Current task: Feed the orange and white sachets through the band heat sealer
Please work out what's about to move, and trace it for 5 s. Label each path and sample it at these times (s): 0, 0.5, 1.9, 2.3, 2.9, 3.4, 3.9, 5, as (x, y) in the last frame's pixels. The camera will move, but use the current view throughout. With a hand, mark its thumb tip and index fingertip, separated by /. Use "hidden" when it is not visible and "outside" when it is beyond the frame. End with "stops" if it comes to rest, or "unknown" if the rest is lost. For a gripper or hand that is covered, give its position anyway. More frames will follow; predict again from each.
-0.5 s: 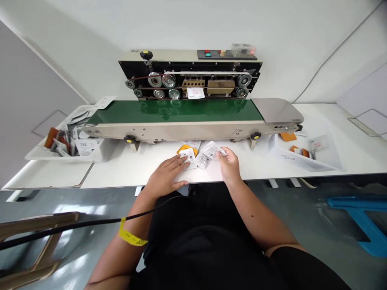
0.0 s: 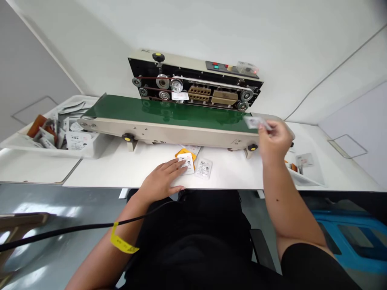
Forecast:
white sachet: (256, 122) (247, 105) (191, 98) (191, 98) (191, 98) (191, 98) hidden hidden
white sachet: (204, 168) (204, 168) (252, 141) (254, 105) (229, 104) stops
white sachet: (186, 163) (186, 163) (186, 163) (186, 163) (186, 163) (181, 163) (175, 163) (248, 105)
left hand: (184, 188)/(187, 167) (183, 187)/(187, 168) (183, 182)/(186, 164) (182, 182)/(186, 164) (181, 177)/(180, 156) (174, 170)/(176, 158) (174, 172)/(171, 151) (173, 174)/(174, 159)
right hand: (259, 126)/(260, 124) (252, 113)/(249, 108) (262, 145)/(265, 145) (258, 107)/(255, 106) (189, 180)/(187, 159) (189, 181)/(183, 164) (188, 182)/(178, 167) (254, 107)/(257, 105)

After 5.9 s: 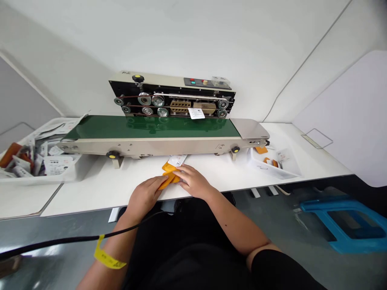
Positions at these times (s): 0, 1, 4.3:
orange sachet: (174, 175) (172, 177) (76, 132)
orange sachet: (166, 181) (145, 181) (147, 179)
left hand: (164, 186)/(170, 177) (151, 181)/(149, 179) (150, 180)/(143, 179)
right hand: (178, 182)/(171, 173) (173, 174)/(173, 170) (187, 207)/(183, 202)

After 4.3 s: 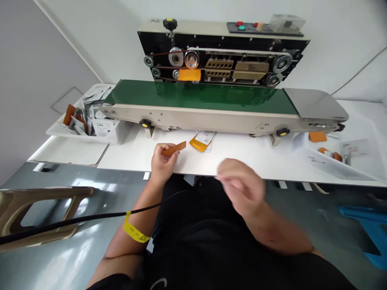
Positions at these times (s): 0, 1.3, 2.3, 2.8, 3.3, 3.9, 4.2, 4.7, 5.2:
orange sachet: (174, 149) (283, 75) (104, 85) stops
orange sachet: (198, 144) (198, 144) (205, 168) (216, 158) (227, 147) (222, 149) stops
white sachet: hidden hidden hidden (203, 153) (204, 154) (195, 152) (208, 133) (292, 77) (269, 76)
left hand: (178, 151)/(171, 148) (189, 162)/(194, 148) (203, 177)/(204, 150) (202, 176)/(202, 149) (202, 176)/(202, 152) (186, 157)/(191, 151) (190, 158)/(190, 149) (190, 158)/(191, 151) (183, 156)/(191, 154)
right hand: (224, 187)/(218, 180) (299, 72)/(303, 71) (208, 175)/(200, 168) (221, 158)/(217, 159) (238, 145)/(236, 145) (201, 156)/(199, 147) (216, 132)/(214, 131) (292, 84)/(295, 80) (269, 105)/(266, 100)

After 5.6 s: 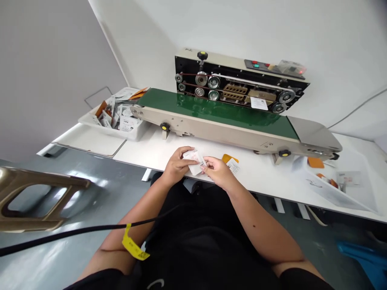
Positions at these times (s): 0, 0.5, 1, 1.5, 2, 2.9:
orange sachet: (229, 160) (229, 160) (229, 160) (229, 160) (229, 160) (205, 171)
white sachet: (195, 161) (229, 146) (304, 112) (293, 109) (279, 106) (279, 106)
white sachet: (233, 166) (233, 166) (233, 166) (233, 166) (233, 166) (212, 175)
left hand: (192, 161)/(198, 163) (194, 161)/(195, 149) (193, 158)/(197, 150) (194, 158)/(197, 151) (193, 159)/(197, 151) (208, 183)/(213, 163)
right hand: (201, 167)/(198, 161) (241, 151)/(239, 152) (330, 106)/(321, 110) (296, 108)/(301, 101) (315, 109)/(317, 107) (210, 183)/(202, 171)

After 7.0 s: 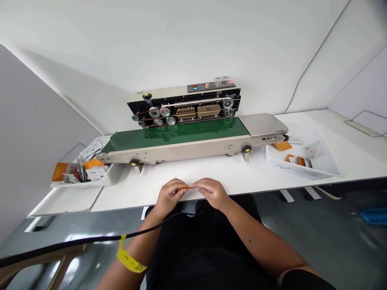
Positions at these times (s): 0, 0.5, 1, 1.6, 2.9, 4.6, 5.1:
orange sachet: (187, 188) (176, 178) (176, 179) (176, 179) (198, 178) (245, 111) (221, 114)
white sachet: (193, 193) (210, 173) (210, 174) (245, 110) (194, 119) stops
left hand: (186, 189)/(188, 188) (176, 180)/(176, 177) (175, 181)/(176, 178) (175, 181)/(176, 180) (191, 190)/(191, 175) (188, 193)/(190, 191) (186, 192)/(189, 189)
right hand: (199, 189)/(193, 186) (211, 173)/(215, 158) (212, 172)/(211, 171) (243, 114)/(246, 112) (204, 177)/(200, 174) (250, 113)/(249, 111) (231, 132)/(229, 128)

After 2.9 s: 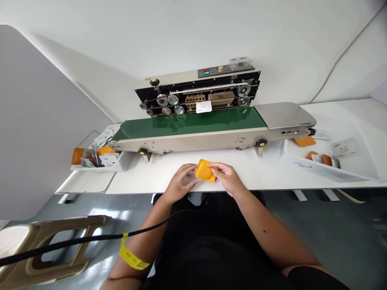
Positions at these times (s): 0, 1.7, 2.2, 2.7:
orange sachet: (206, 171) (265, 98) (235, 101) (235, 101)
left hand: (197, 181)/(198, 167) (194, 185)/(196, 182) stops
right hand: (212, 169)/(207, 167) (270, 101)/(269, 98) (246, 123)/(243, 117) (206, 177)/(214, 182)

